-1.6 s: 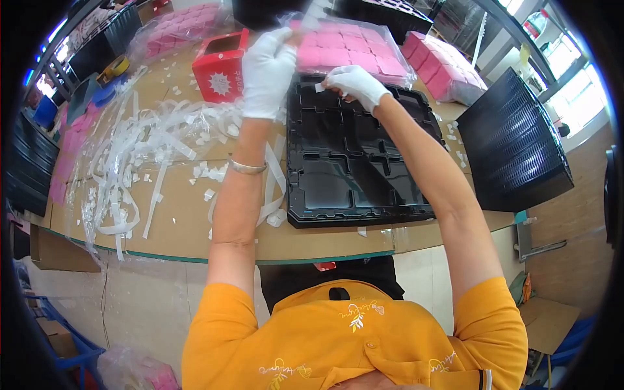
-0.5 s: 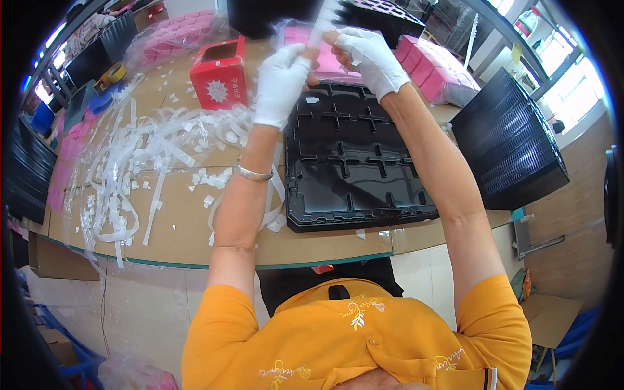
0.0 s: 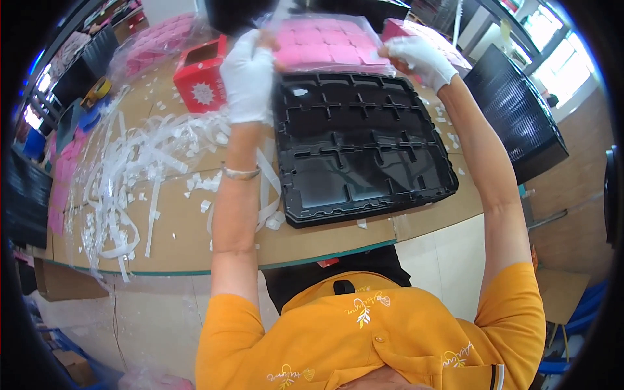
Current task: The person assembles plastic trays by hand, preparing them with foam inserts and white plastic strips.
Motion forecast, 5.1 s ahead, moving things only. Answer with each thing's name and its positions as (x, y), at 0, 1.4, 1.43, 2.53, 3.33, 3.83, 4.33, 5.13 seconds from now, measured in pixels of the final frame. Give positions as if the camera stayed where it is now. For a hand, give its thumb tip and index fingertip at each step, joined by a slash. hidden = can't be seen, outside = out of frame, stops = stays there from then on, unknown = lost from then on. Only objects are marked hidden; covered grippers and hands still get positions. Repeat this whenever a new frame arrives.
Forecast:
long white strip of adhesive tabs: (281, 14) outside outside hidden (285, 8) (293, 4) outside (292, 3)
small white adhesive tab: (378, 53) hidden hidden (399, 97) stops
small white adhesive tab: hidden hidden hidden (316, 185) (309, 177) (305, 172) stops
left hand: (268, 40)/(271, 34) (282, 47)/(281, 37) (281, 47)/(281, 36) (270, 37)/(276, 41) (273, 47)/(282, 46) (283, 43)/(290, 44) (282, 44)/(288, 29) (281, 37)/(284, 31)
right hand: (381, 53)/(382, 59) (304, 19)/(314, 28) (306, 19)/(316, 28) (328, 171)/(328, 167) (277, 108)/(268, 96) (300, 10)/(303, 15) (310, 47)/(291, 29) (319, 28)/(305, 14)

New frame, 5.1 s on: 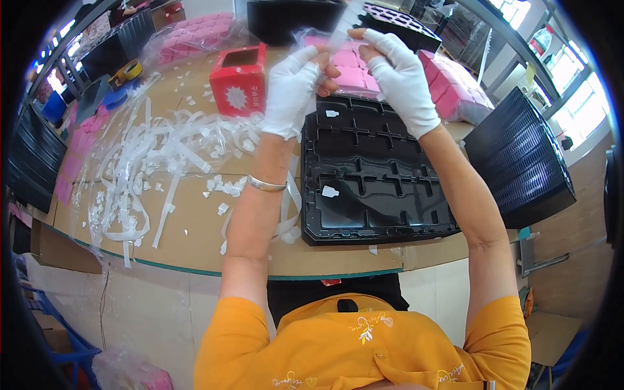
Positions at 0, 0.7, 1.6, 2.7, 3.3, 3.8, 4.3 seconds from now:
long white strip of adhesive tabs: (344, 25) hidden hidden outside (373, 8) (383, 16) (383, 16)
small white adhesive tab: (330, 192) (330, 192) (327, 161) hidden hidden hidden hidden
small white adhesive tab: hidden hidden hidden hidden (451, 159) (438, 198) hidden
left hand: (325, 55)/(327, 50) (323, 46)/(334, 47) (323, 41)/(330, 37) (343, 35)/(343, 35) (286, 80)/(280, 63) (417, 179)/(430, 179) (435, 199)/(439, 198)
right hand: (362, 54)/(351, 38) (365, 213)/(345, 205) (333, 152)/(331, 155) (355, 28)/(355, 36) (458, 156)/(454, 162) (445, 200)/(451, 202) (464, 202)/(463, 207)

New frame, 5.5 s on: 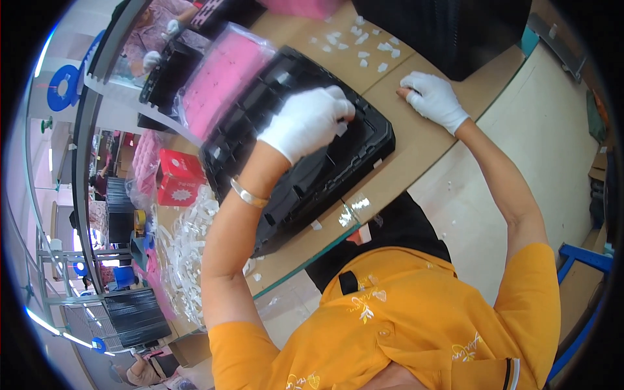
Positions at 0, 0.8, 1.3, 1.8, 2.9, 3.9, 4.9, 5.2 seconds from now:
left hand: (333, 119)/(344, 115) (328, 120)/(326, 119) (339, 118)/(332, 116) (341, 115)/(332, 122) (285, 72)/(285, 74) (289, 69)/(284, 75) (291, 71)/(283, 76) (280, 76)/(281, 80)

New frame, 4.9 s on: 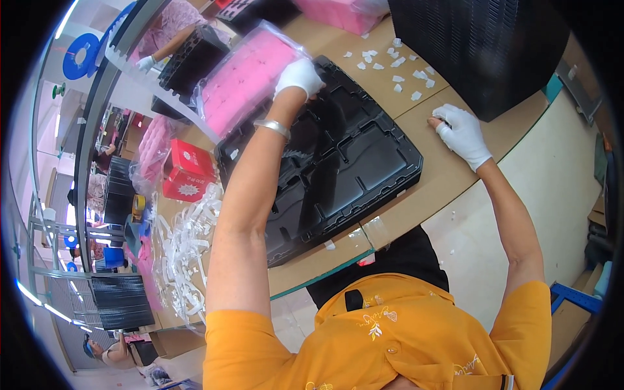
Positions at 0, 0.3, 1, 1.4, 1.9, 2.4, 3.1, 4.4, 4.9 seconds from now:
left hand: (322, 84)/(314, 88) (310, 87)/(311, 91) (225, 126)/(230, 128) (209, 180)/(207, 174) (237, 142)/(236, 141) (238, 145)/(237, 148) (241, 146)/(236, 151) (223, 243)/(227, 226) (237, 112)/(230, 99)
right hand: (433, 121)/(435, 120) (433, 122)/(437, 122) (438, 121)/(440, 119) (437, 118)/(440, 114) (437, 118)/(439, 113) (438, 118)/(440, 113) (438, 118)/(440, 113) (445, 104)/(445, 99) (333, 57)/(333, 49)

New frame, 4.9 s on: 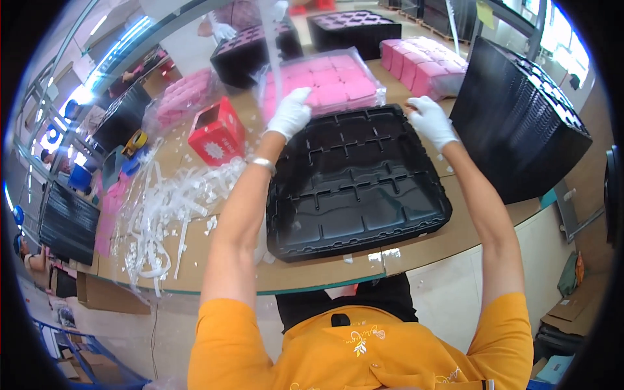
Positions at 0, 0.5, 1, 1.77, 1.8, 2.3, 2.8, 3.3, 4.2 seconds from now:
pink foam insert sheet: (320, 80) (320, 80) (315, 84) (318, 78) (317, 78) (344, 129) (350, 173) stops
left hand: (310, 107)/(308, 93) (285, 115)/(282, 99) (281, 114)/(278, 108) (271, 104)/(270, 95) (269, 103)/(269, 97) (273, 172)/(283, 162) (276, 226)/(287, 218) (281, 228)/(292, 216) (262, 130)/(273, 125)
right hand: (409, 110)/(410, 105) (374, 85)/(369, 83) (367, 91)/(363, 87) (366, 57)/(363, 52) (366, 58)/(363, 53) (427, 150)/(421, 147) (434, 197)/(429, 195) (432, 199)/(427, 196) (442, 180)/(452, 181)

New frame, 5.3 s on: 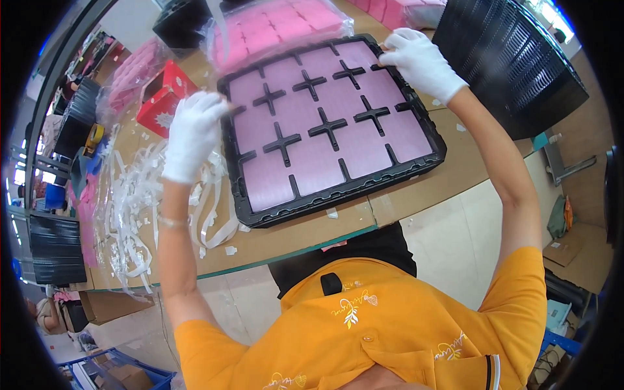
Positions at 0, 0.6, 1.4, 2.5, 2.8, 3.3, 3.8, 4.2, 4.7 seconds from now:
black plastic tray: (326, 123) (326, 126) (328, 117) (333, 97) (441, 49) hidden (541, 25) (536, 30) (539, 35)
pink foam insert sheet: (320, 112) (322, 119) (324, 110) (332, 91) (448, 35) hidden (544, 25) (538, 29) (541, 33)
left hand: (220, 114)/(229, 104) (247, 199)/(260, 184) (239, 91)/(255, 86) (206, 169)/(213, 142) (245, 137)/(256, 98) outside outside (515, 17)/(515, 15) (523, 25)/(517, 23)
right hand: (395, 60)/(387, 60) (436, 142)/(424, 140) (370, 53)/(356, 52) (463, 81)/(448, 75) (582, 91)/(569, 69) unknown

